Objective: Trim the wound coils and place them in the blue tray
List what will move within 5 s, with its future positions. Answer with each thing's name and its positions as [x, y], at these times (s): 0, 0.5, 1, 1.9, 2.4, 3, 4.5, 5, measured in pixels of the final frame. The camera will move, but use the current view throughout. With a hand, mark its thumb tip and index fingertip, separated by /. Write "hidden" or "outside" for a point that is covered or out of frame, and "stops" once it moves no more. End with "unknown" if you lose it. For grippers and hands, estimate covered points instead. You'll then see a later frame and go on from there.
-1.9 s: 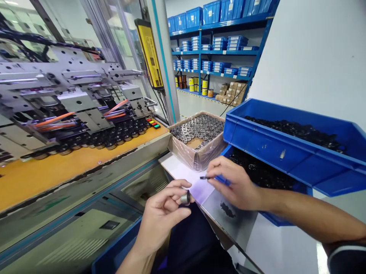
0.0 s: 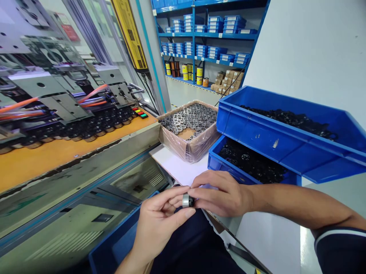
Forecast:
silver metal stator core: [186, 200] [186, 201] [189, 201] [168, 201] [163, 200] [206, 174] [225, 217] [207, 202]
left hand: [197, 208]/[189, 187] [196, 208]/[187, 188] [198, 206]/[189, 187] [187, 209]/[176, 189] [173, 207]/[168, 192] [213, 173]/[210, 171] [235, 227]/[232, 212] [214, 209]/[213, 198]

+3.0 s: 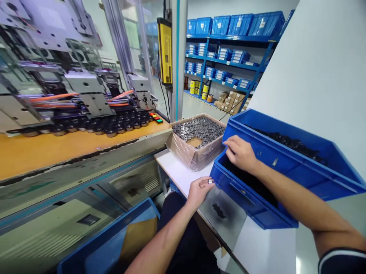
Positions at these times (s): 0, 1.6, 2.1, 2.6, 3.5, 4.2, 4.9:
silver metal stator core: [210, 181] [227, 225] [211, 207] [189, 194] [189, 207] [191, 211] [189, 211]
left hand: [218, 181]/[214, 179] [236, 234]/[233, 221] [218, 213]/[216, 204] [199, 205]/[194, 188] [197, 214]/[193, 194] [196, 222]/[193, 198] [202, 218]/[194, 202]

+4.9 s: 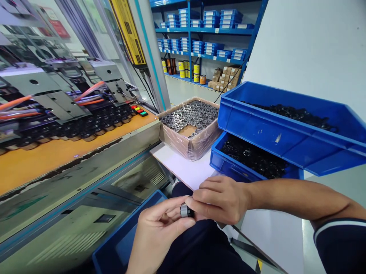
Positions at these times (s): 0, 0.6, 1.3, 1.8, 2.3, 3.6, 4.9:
silver metal stator core: [184, 211] [187, 208] [189, 203] [102, 156] hidden hidden hidden
black plastic end cap: [190, 212] [186, 204] [189, 199] hidden hidden hidden hidden
silver metal stator core: hidden hidden hidden hidden hidden [177, 196] [186, 196]
left hand: [199, 217]/[189, 199] [195, 210]/[188, 199] [187, 205]/[188, 196] [109, 164]/[110, 160] [105, 131]/[97, 125] [178, 202]/[178, 192] [192, 203]/[186, 190]
right hand: [193, 221]/[188, 201] [194, 212]/[189, 205] [195, 208]/[190, 201] [218, 163]/[213, 153] [235, 165]/[235, 167] [193, 196]/[196, 194] [195, 200]/[197, 198]

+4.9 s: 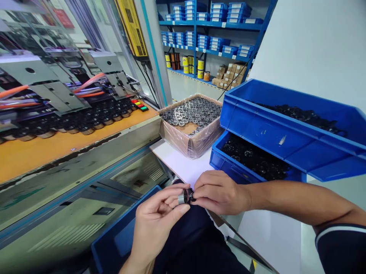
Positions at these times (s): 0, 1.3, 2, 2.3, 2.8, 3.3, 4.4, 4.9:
silver metal stator core: [183, 197] [185, 203] [185, 204] [184, 204] [185, 207] [188, 201] [162, 200] [158, 200]
black plastic end cap: [191, 196] [191, 204] [190, 205] [190, 205] [191, 209] [190, 198] hidden hidden
left hand: [189, 204]/[183, 191] [194, 212]/[189, 191] [193, 214]/[189, 192] [193, 212]/[188, 192] [194, 215]/[189, 193] [196, 207]/[185, 189] [176, 206]/[166, 193] [170, 208]/[160, 190]
right hand: [192, 201]/[195, 200] [195, 206]/[190, 198] [194, 208]/[191, 199] [194, 209]/[191, 199] [193, 213]/[190, 201] [200, 208]/[192, 198] unknown

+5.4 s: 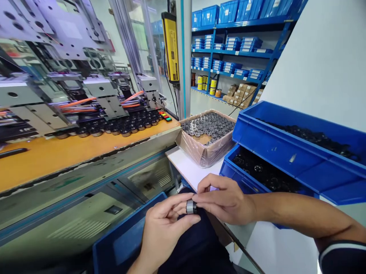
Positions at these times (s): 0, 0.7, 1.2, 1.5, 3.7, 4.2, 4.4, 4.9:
silver metal stator core: [190, 206] [193, 215] hidden hidden hidden hidden hidden hidden
left hand: [199, 216]/[193, 195] [203, 224]/[192, 202] unknown
right hand: [200, 203]/[194, 202] [201, 219]/[192, 209] unknown

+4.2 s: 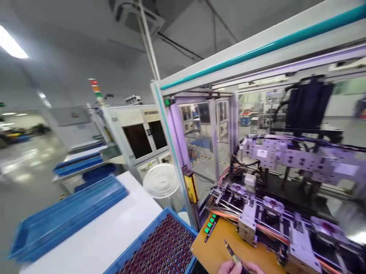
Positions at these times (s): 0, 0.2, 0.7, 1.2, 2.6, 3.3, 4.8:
black-handled cutting pliers: hidden [231, 244] [236, 260] [255, 189] [258, 188] [252, 192] [297, 208]

